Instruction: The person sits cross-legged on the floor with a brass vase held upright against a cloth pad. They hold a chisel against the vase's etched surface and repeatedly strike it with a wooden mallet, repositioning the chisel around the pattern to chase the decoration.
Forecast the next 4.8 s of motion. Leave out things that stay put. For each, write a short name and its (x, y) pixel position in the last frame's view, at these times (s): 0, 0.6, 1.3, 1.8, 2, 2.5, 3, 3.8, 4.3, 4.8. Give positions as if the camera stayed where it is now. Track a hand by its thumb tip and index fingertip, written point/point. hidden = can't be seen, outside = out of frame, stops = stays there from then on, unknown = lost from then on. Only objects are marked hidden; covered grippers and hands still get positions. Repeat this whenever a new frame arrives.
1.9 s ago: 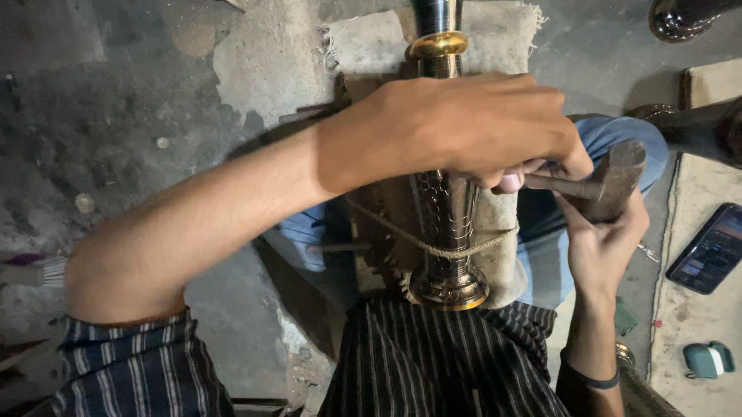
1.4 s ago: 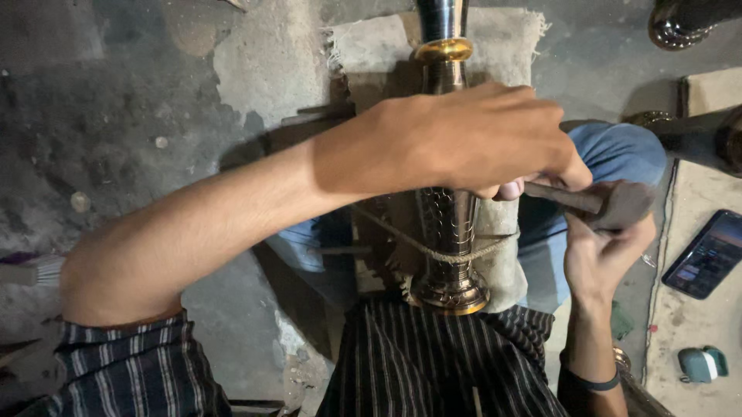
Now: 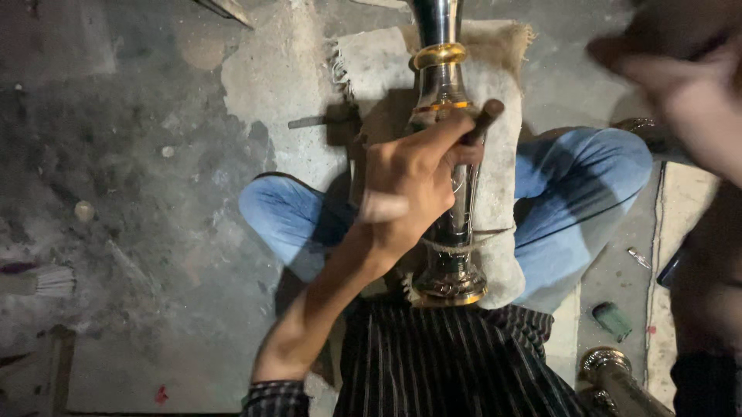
metal chisel: (478, 127) (445, 146) (454, 144) (471, 137) (478, 134) (497, 127) (537, 151) (536, 174) (538, 172) (527, 164)
wooden mallet stick: (678, 29) (518, 38) (608, 41) (544, 114) (546, 105) (616, 176) (683, 191) (605, 221) (676, 223) (627, 178)
left hand: (459, 146)/(481, 111) (449, 151)/(451, 145) (460, 158)/(458, 134) (458, 154)/(456, 147) (454, 159)/(458, 136) (503, 154)/(523, 112) (506, 151)/(565, 129) (514, 167)/(561, 171) (504, 161)/(580, 144) (503, 153)/(575, 133)
right hand: (598, 67)/(589, 38) (654, 66)/(605, 36) (636, 103)/(642, 24) (629, 95)/(622, 51) (628, 103)/(620, 66) (559, 158)/(592, 152) (619, 187)/(663, 174) (568, 227)/(621, 203) (612, 213)/(713, 198) (599, 186)/(657, 157)

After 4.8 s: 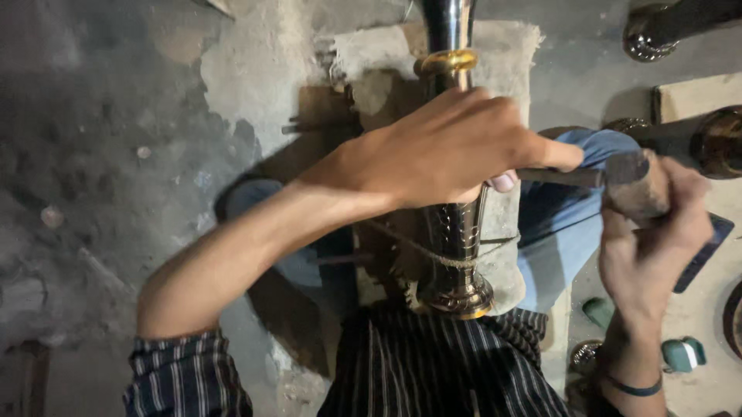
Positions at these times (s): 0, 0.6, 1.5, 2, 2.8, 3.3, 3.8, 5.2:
metal chisel: (539, 175) (512, 145) (470, 134) (526, 152) (444, 138) (450, 139) hidden (504, 187)
wooden mallet stick: (635, 188) (707, 109) (706, 14) (710, 123) (643, 174) (701, 23) (455, 94) (593, 162)
left hand: (512, 162)/(590, 146) (475, 151)/(529, 134) (463, 153)/(472, 133) (497, 152)/(533, 133) (452, 162)/(454, 144) (453, 152)/(459, 138) (442, 156)/(435, 151) (478, 187)/(517, 169)
right hand: (606, 194)/(668, 169) (640, 141)/(651, 113) (644, 44)/(610, 42) (669, 142)/(668, 126) (577, 158)/(599, 164) (610, 85)/(633, 41) (578, 56)/(492, 6) (531, 188)/(556, 178)

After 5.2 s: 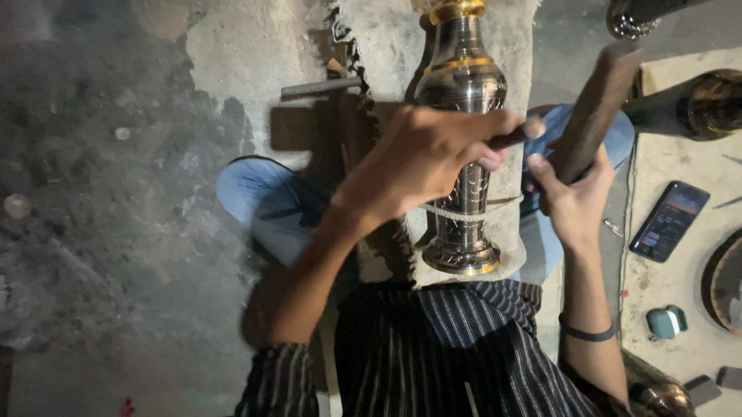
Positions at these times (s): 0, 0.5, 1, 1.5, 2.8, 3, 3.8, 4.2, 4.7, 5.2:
metal chisel: (510, 138) (516, 150) (494, 128) (458, 137) (438, 146) (435, 147) (442, 136) (456, 133) (480, 130) (499, 127)
wooden mallet stick: (589, 122) (627, 133) (634, 70) (567, 34) (506, 107) (696, 59) (553, 60) (484, 61) (551, 86) (595, 131)
left hand: (483, 142)/(524, 117) (500, 151)/(544, 128) (483, 140)/(507, 106) (446, 147)/(464, 135) (456, 164)/(471, 141) (449, 154)/(449, 153) (451, 143)/(452, 133) (453, 149)/(463, 140) (473, 146)/(481, 118) (478, 138)/(513, 114)
right hand: (529, 151)/(553, 141) (632, 139)/(654, 120) (644, 125)/(628, 69) (601, 87)/(530, 27) (617, 119)/(573, 72) (619, 92)/(656, 41) (603, 96)/(626, 37) (556, 93)/(558, 26) (583, 110)/(583, 54) (596, 156)/(622, 104)

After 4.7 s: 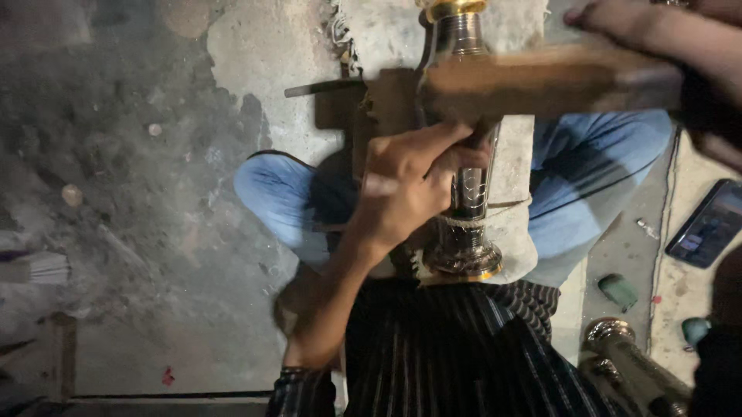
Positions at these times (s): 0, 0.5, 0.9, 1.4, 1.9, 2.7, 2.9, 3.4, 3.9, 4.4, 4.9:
metal chisel: (479, 134) (499, 132) (537, 106) (505, 90) (464, 80) (461, 85) (456, 79) (463, 74) (526, 131) (550, 160) (550, 164)
wooden mallet stick: (562, 83) (612, 133) (619, 170) (638, 152) hidden hidden hidden hidden (628, 162) (677, 173) (688, 195)
left hand: (473, 151)/(479, 123) (478, 142)/(514, 118) (558, 158)/(547, 145) (517, 135)/(515, 106) (478, 121)/(467, 96) (477, 123)/(470, 99) (475, 122)/(480, 92) (479, 123)/(476, 92) (518, 159)/(556, 113) (522, 156)/(603, 141) (514, 146)/(596, 142)
right hand: (599, 110)/(599, 48) (612, 160)/(643, 104) (561, 187)/(579, 194) (570, 181)/(593, 175) (647, 285)/(668, 270) outside outside (720, 277)/(725, 263) (569, 150)/(593, 149) (614, 175)/(648, 163) (644, 174)/outside

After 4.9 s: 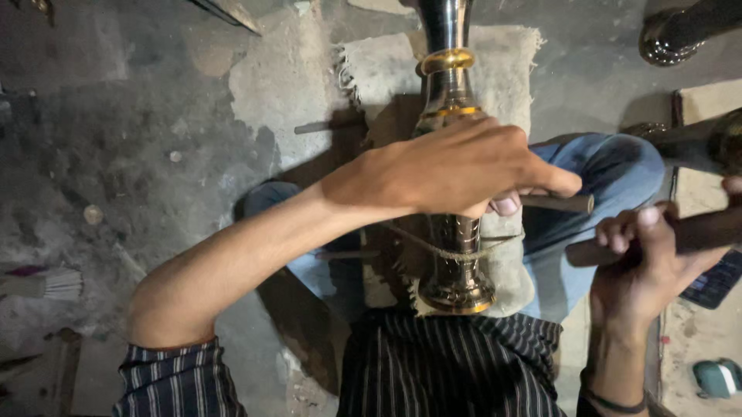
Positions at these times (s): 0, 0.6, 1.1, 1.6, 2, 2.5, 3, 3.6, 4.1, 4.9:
metal chisel: (539, 202) (526, 176) (498, 173) (476, 183) (403, 157) (449, 180) (469, 172) (493, 163) (528, 169) (526, 169)
wooden mallet stick: (672, 235) (639, 180) (583, 135) (550, 161) (588, 189) (657, 80) (431, 167) (631, 106) (719, 146) (679, 151)
left hand: (505, 183)/(581, 183) (499, 177)/(548, 164) (471, 177)/(517, 156) (476, 189)/(495, 173) (430, 176)/(418, 159) (458, 188)/(454, 166) (452, 187)/(459, 184) (469, 182)/(498, 148) (479, 174)/(540, 152) (511, 181)/(528, 163)
right hand: (629, 214)/(727, 184) (626, 174)/(704, 132) (609, 171)/(602, 93) (577, 202)/(575, 123) (553, 201)/(594, 177) (576, 119)/(618, 88) (545, 126)/(481, 95) (604, 133)/(621, 45) (626, 174)/(709, 136) (637, 175)/(663, 141)

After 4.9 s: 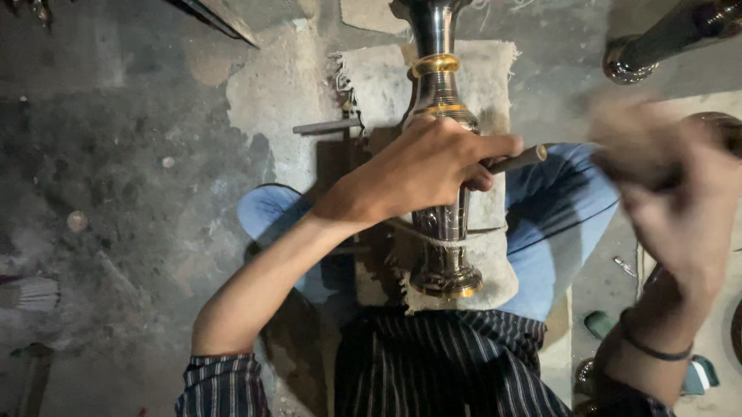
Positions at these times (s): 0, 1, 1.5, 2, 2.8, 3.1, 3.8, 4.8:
metal chisel: (508, 163) (390, 216) (407, 249) (400, 244) (395, 252) (393, 250) (405, 181) (448, 161)
wooden mallet stick: (638, 145) (499, 276) (464, 305) (448, 305) (461, 303) (492, 277) (595, 263) (472, 122)
left hand: (494, 175)/(509, 158) (397, 229)/(395, 214) (406, 254)/(413, 233) (408, 253)/(405, 238) (408, 266)/(404, 257) (405, 260)/(404, 247) (419, 194)/(413, 184) (444, 168)/(452, 156)
right hand: (604, 167)/(624, 137) (500, 291)/(508, 266) (481, 295)/(461, 263) (481, 315)/(459, 272) (486, 315)/(484, 278) (503, 297)/(501, 261) (553, 246)/(578, 225) (561, 93)/(524, 58)

